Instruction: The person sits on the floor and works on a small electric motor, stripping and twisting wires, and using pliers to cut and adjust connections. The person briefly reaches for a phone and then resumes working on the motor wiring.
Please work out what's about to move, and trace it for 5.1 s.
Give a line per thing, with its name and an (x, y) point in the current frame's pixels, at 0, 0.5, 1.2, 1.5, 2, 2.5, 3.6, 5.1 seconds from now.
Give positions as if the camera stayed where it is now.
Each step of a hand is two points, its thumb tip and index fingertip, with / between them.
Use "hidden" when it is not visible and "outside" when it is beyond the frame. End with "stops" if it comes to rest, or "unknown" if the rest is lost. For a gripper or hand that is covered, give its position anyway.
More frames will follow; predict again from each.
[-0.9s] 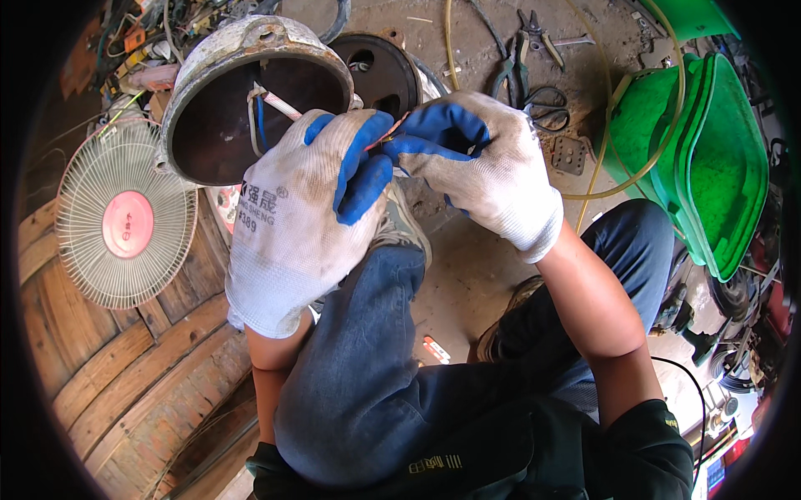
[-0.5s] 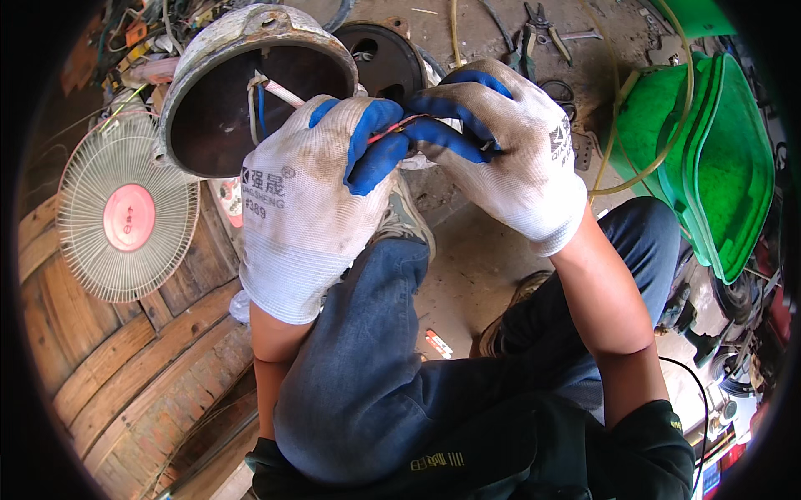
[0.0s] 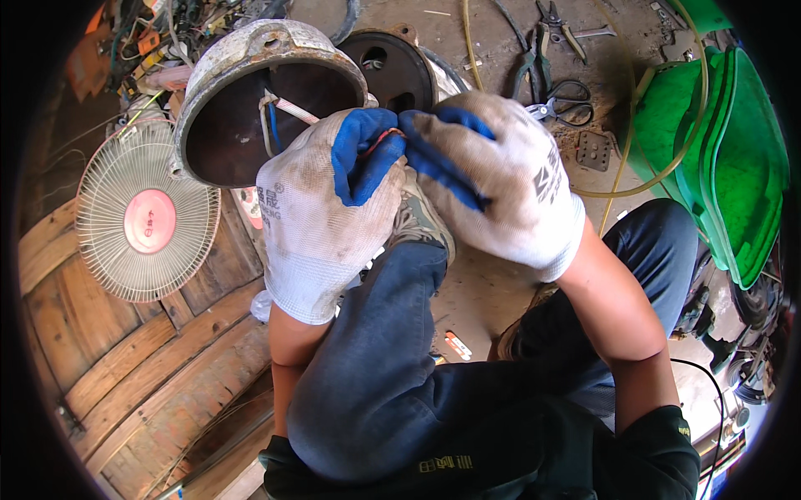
thin red wire with copper end: (386, 135) (364, 143) (369, 135) (359, 151) (359, 149) (359, 147) hidden hidden
left hand: (396, 151)/(384, 123) (362, 158)/(353, 115) (340, 177)/(348, 129) (348, 197)/(365, 135) (332, 164)/(339, 142) (330, 156)/(343, 144) (330, 148)/(341, 118) (338, 168)/(346, 131)
right hand: (430, 173)/(420, 125) (415, 176)/(396, 127) (397, 164)/(388, 120) (379, 169)/(389, 135) (374, 171)/(381, 137) (385, 174)/(392, 145) (378, 160)/(373, 126) (392, 143)/(378, 112)

